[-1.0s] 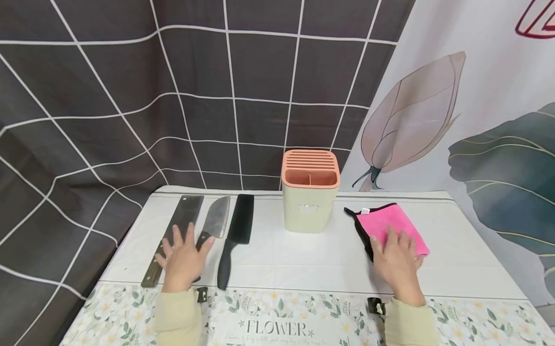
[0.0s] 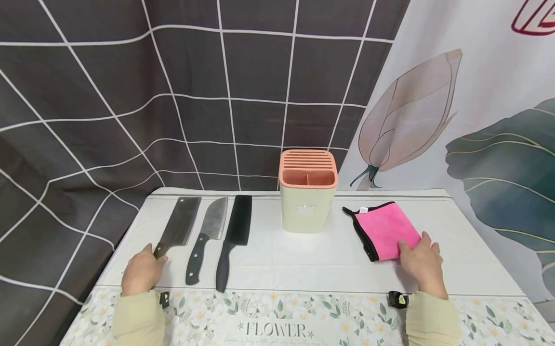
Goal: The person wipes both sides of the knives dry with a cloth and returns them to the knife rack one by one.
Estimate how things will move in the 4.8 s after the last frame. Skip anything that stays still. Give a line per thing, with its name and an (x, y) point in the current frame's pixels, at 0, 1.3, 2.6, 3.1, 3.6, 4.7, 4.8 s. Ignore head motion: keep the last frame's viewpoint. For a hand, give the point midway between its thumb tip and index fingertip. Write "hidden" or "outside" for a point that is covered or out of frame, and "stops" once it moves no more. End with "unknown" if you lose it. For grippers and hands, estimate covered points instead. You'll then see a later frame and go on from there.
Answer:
steel cleaver with wooden handle: (173, 233) (171, 232) (172, 230) (177, 223) (197, 229) (241, 247) (242, 248)
pink cloth with black trim: (386, 231) (387, 232) (395, 230) (394, 227) (393, 225) (348, 245) (346, 245)
left hand: (157, 253) (153, 260) (159, 251) (160, 246) (174, 248) (209, 261) (210, 262)
right hand: (421, 236) (417, 241) (425, 227) (427, 221) (421, 217) (367, 229) (365, 230)

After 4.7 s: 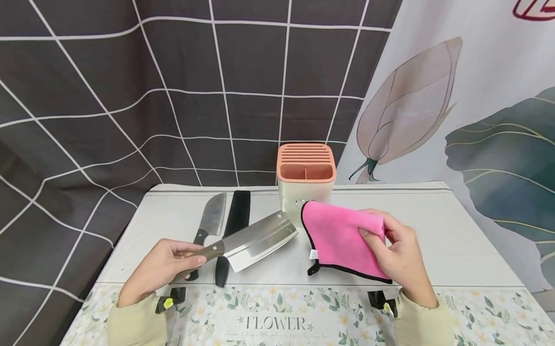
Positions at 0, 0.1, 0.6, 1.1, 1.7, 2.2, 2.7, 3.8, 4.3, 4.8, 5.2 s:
steel cleaver with wooden handle: (239, 243) (240, 244) (251, 249) (264, 249) (268, 252) (260, 251) (260, 251) (270, 252) stops
pink cloth with black trim: (345, 240) (343, 240) (338, 237) (322, 232) (289, 241) (295, 248) (296, 248) (306, 242) (313, 240) (320, 239) (327, 237)
left hand: (207, 258) (208, 258) (218, 261) (235, 259) (244, 257) (246, 257) (245, 256) stops
right hand: (365, 224) (363, 225) (359, 223) (347, 225) (301, 245) (278, 267) (280, 273) (297, 266) (305, 262) (314, 257) (324, 254)

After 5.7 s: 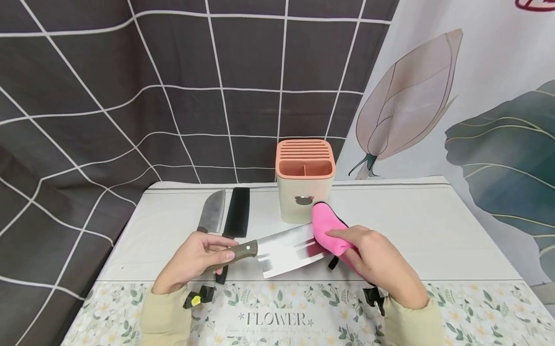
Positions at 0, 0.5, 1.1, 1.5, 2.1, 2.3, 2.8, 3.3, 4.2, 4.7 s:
steel cleaver with wooden handle: (272, 247) (272, 247) (274, 247) (275, 247) (260, 248) (259, 248) (258, 249) (266, 247) (275, 247) (275, 246)
pink cloth with black trim: (336, 236) (357, 242) (344, 236) (310, 243) (296, 248) (295, 250) (294, 251) (301, 246) (321, 238) (332, 233)
right hand: (342, 242) (371, 224) (358, 223) (324, 235) (280, 262) (277, 270) (278, 275) (284, 267) (309, 252) (323, 245)

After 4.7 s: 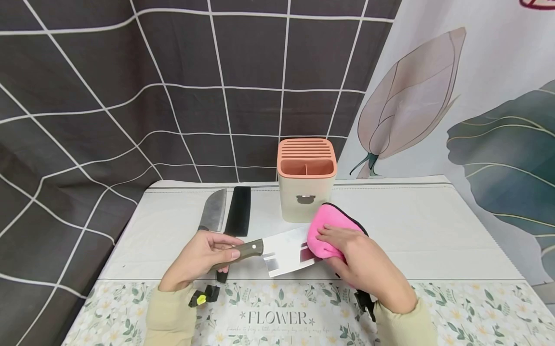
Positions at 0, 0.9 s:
pink cloth with black trim: (334, 233) (351, 244)
right hand: (325, 244) (352, 231)

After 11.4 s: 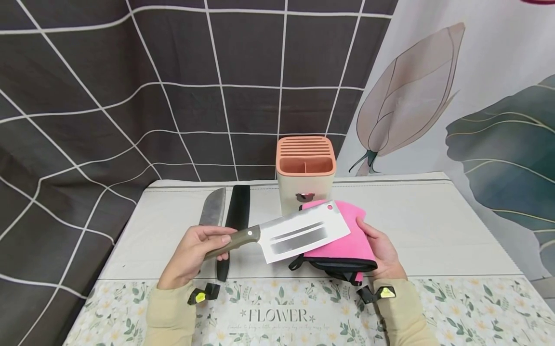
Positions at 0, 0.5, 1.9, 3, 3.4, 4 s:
steel cleaver with wooden handle: (279, 232) (277, 230) (255, 223) (210, 190) (196, 154) (221, 103)
pink cloth with black trim: (340, 243) (348, 237) (357, 233) stops
left hand: (235, 238) (234, 234) (208, 221) (160, 175) (150, 135) (176, 74)
right hand: (355, 220) (365, 220) (378, 217) stops

